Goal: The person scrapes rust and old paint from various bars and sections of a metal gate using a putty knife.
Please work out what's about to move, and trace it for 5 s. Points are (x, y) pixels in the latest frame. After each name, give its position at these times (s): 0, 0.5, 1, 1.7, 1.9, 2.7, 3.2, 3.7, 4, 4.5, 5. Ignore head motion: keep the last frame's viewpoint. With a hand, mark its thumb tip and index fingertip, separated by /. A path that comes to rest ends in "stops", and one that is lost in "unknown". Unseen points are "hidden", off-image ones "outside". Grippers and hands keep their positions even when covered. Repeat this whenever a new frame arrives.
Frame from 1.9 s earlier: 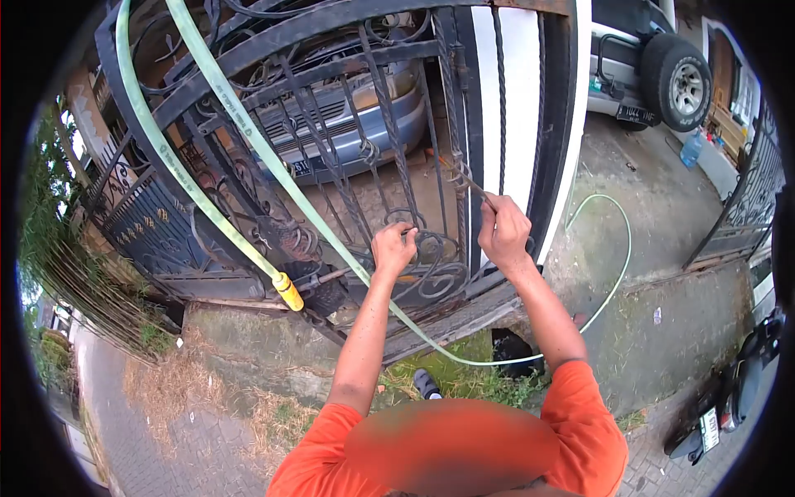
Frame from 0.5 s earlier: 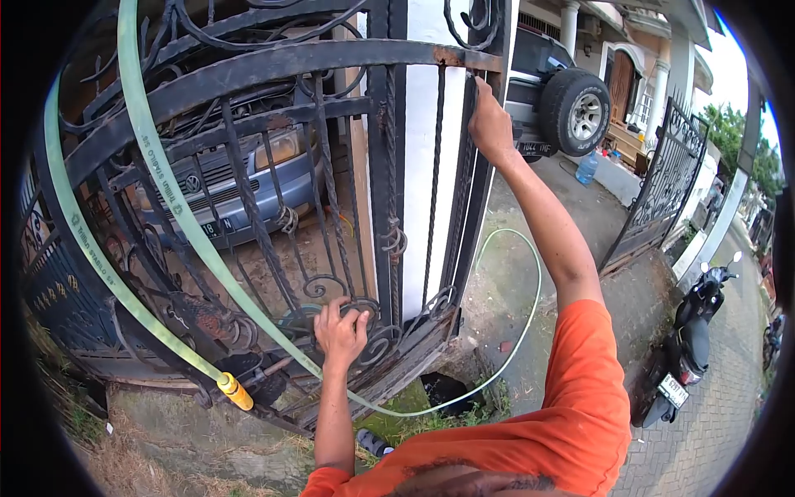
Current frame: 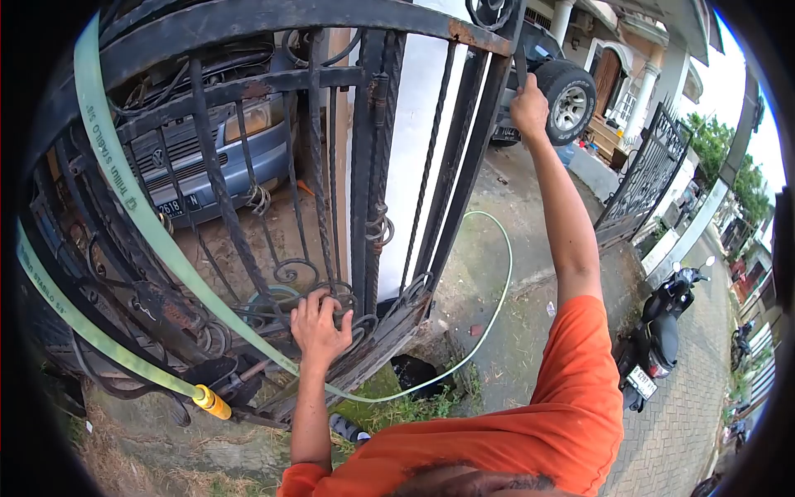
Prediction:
metal putty knife: (522, 70) (515, 79) (523, 61) (499, 51) outside hidden outside hidden hidden hidden (211, 488)
black wrought-iron gate leaf: (273, 217) (273, 217) (273, 217) (273, 217) (273, 217) (257, 252) (227, 299) (246, 418) (236, 427) (223, 431) (272, 422)
left hand: (346, 314)/(337, 309) (342, 309)/(333, 311) (344, 306)/(333, 309) (355, 319)/(341, 308) (364, 340)/(350, 320) (107, 383)/(85, 342) (133, 404)/(125, 376) (198, 479)/(177, 445) (201, 487)/(181, 453) (203, 488)/(180, 449) (276, 477)/(245, 456)
right hand: (521, 92)/(522, 80) (531, 89)/(525, 77) (539, 79)/(533, 69) (513, 75)/(510, 59) (409, 6)/outside outside outside unknown

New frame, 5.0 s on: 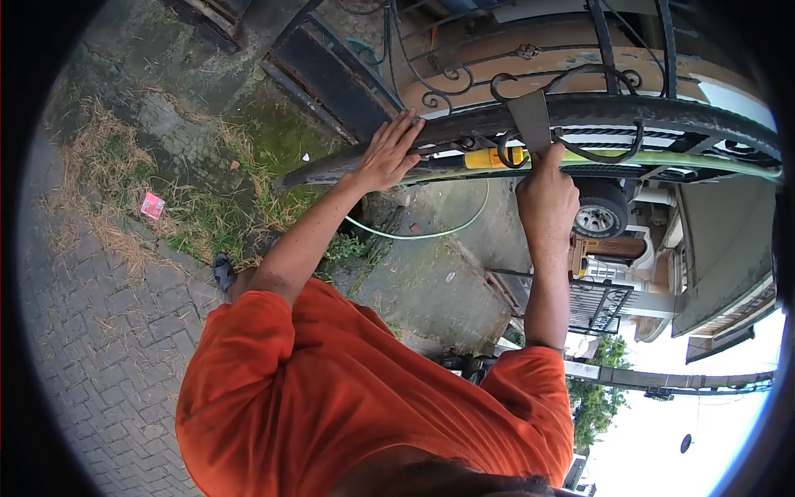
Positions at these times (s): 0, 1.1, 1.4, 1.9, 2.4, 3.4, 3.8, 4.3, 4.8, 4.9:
metal putty knife: (535, 133) (386, 166) (330, 172) (309, 204) (338, 183) (320, 170) (325, 170) (315, 170) (308, 198) (314, 190)
black wrought-iron gate leaf: (522, 143) (464, 169) stops
left hand: (420, 157)/(422, 119) (307, 206)/(306, 203) (201, 286)/(199, 290) (191, 355)/(194, 361) (191, 306)/(187, 306) (172, 291)/(167, 288) (171, 299)/(167, 296) (214, 246)/(208, 238) (428, 126)/(419, 93) (486, 130)/(479, 91)
right hand: (550, 158)/(564, 161) (370, 176)/(379, 180) (329, 184)/(336, 183) (307, 213)/(308, 211) (327, 190)/(333, 188) (292, 187)/(323, 178) (298, 181)/(328, 177) (297, 178)/(323, 176) (310, 196)/(301, 195) (314, 190)/(306, 188)

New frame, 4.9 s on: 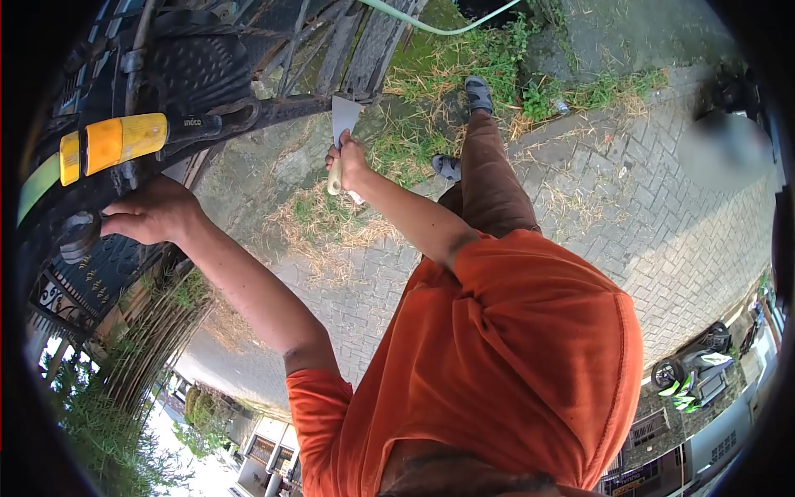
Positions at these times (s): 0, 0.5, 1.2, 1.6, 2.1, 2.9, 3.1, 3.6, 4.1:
metal putty knife: (343, 129) (312, 127) (333, 120) (336, 121) (321, 135) (226, 185) (193, 231) (447, 126) (559, 111)
black wrought-iron gate leaf: (199, 68) (193, 53) (185, 56) (196, 41) (191, 53) (238, 31) (255, 19) outside hidden
left hand: (103, 225)/(91, 173) (91, 211)/(84, 164) (95, 219)/(83, 175) (99, 229)/(83, 180) (107, 243)/(85, 197) (68, 301)/(84, 202) (61, 301)/(83, 200) (131, 224)/(113, 183) (401, 147)/(395, 143)
right hand: (343, 128)/(333, 142) (319, 126)/(308, 140) (324, 125)/(315, 141) (329, 121)/(318, 140) (328, 133)/(316, 152) (224, 190)/(228, 211) (196, 228)/(209, 249) (438, 127)/(434, 134) (553, 112)/(549, 118)

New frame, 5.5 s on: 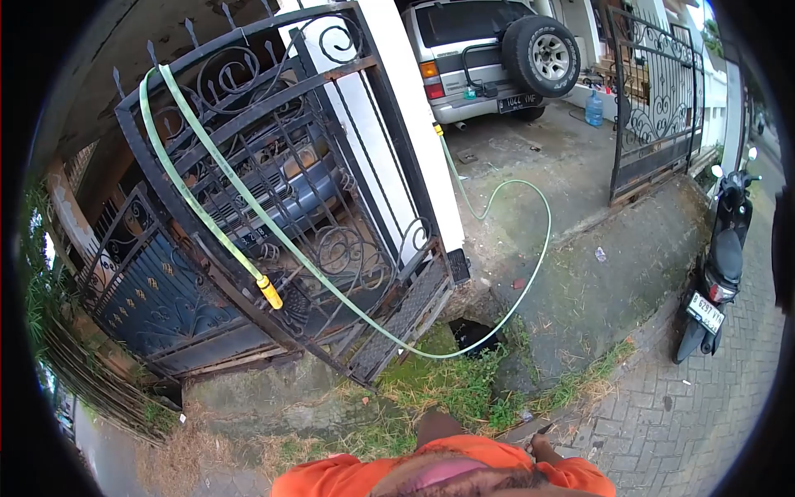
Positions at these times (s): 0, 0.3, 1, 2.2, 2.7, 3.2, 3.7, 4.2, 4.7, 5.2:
metal putty knife: (532, 431) (531, 438) (511, 418) (437, 176) (400, 119) (404, 108) (404, 126) (417, 146) (437, 195) (465, 243)
black wrought-iron gate leaf: (311, 211) (311, 211) (311, 211) (301, 204) (303, 195) (307, 205) (305, 205) (304, 203) (318, 221) (312, 230)
left hand: (402, 433)/(403, 435) (397, 449)/(399, 451) (386, 391)/(389, 390) (306, 164)/(312, 171) (307, 162)/(312, 174) (309, 159)/(317, 172) (312, 160)/(318, 169) (311, 162)/(315, 170) (306, 165)/(315, 172) (297, 173)/(302, 178)
right hand: (534, 435)/(533, 435) (525, 443)/(525, 445) (505, 425)/(504, 427) (446, 186)/(440, 175) (411, 134)/(399, 117) (410, 121)/(407, 112) (410, 139)/(406, 129) (419, 154)/(414, 143) (437, 201)/(431, 193) (470, 247)/(464, 244)

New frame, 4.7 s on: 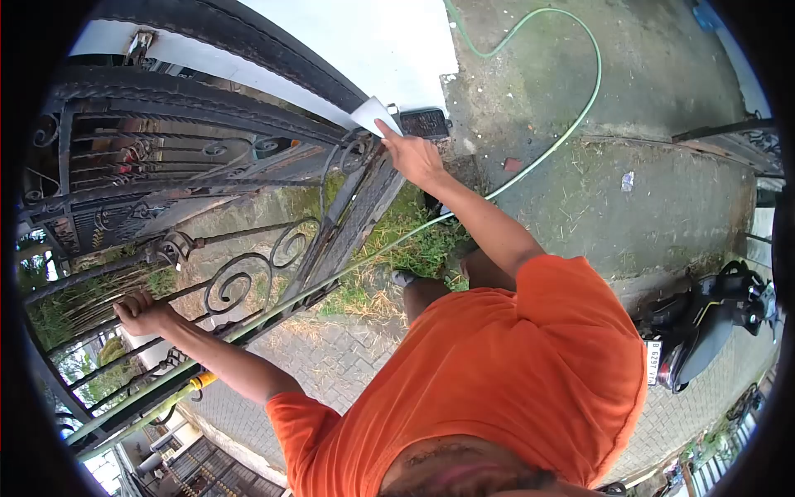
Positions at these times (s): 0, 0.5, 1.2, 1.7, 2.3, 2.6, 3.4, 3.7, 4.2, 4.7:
metal putty knife: (379, 122) (432, 180) (427, 154) (406, 145) (388, 145) (405, 158) (404, 140) (359, 116) (349, 96) (264, 39)
black wrought-iron gate leaf: (180, 248) (183, 252) (198, 247) (241, 246) (247, 230) (254, 219) (252, 222) (216, 243) (172, 266) (125, 281)
left hand: (114, 305)/(131, 317) (115, 297)/(126, 313) (116, 307)/(127, 317) (107, 357)/(110, 358) (105, 310)/(113, 320) (115, 289)/(124, 297) (122, 350)/(137, 355) (130, 345)/(145, 355) (128, 333)/(146, 344) (127, 241)/(87, 295)
right hand: (376, 140)/(367, 115) (437, 195)/(430, 179) (438, 171)/(425, 153) (416, 161)/(400, 145) (386, 160)/(396, 146) (386, 170)/(397, 156) (407, 165)/(404, 138) (374, 141)/(361, 120) (356, 117)/(337, 93) (283, 65)/(254, 36)

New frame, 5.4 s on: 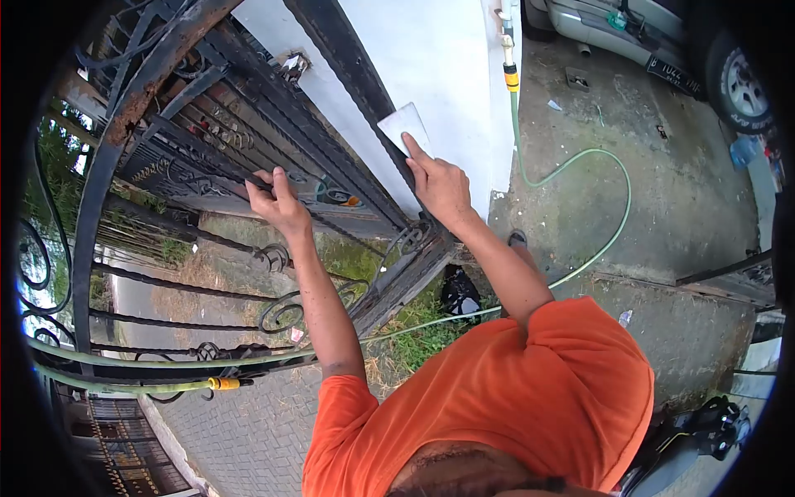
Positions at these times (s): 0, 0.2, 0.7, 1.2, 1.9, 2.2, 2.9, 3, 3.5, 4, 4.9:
metal putty knife: (407, 135) (355, 69) (414, 144) (398, 136) (439, 39) (404, 63) (397, 7) (392, 97) (410, 91) (420, 181) (434, 219)
black wrought-iron gate leaf: (242, 248) (237, 244) (243, 243) (240, 246) (265, 248) (269, 245) (305, 245) (313, 250) (326, 273) (326, 271) (323, 284)
left hand: (274, 169)/(273, 176) (274, 167)/(272, 179) (273, 165)/(274, 178) (274, 165)/(274, 180) (271, 168)/(271, 183) (272, 171)/(273, 185) (268, 171)/(267, 190) stops
right hand: (410, 162)/(404, 135) (368, 109)/(358, 76) (421, 172)/(412, 143) (399, 156)/(393, 124) (433, 64)/(428, 61) (414, 53)/(413, 45) (405, 52)/(408, 41) (406, 81)/(405, 72) (420, 121)/(419, 114) (433, 189)/(434, 184) (444, 222)/(445, 215)

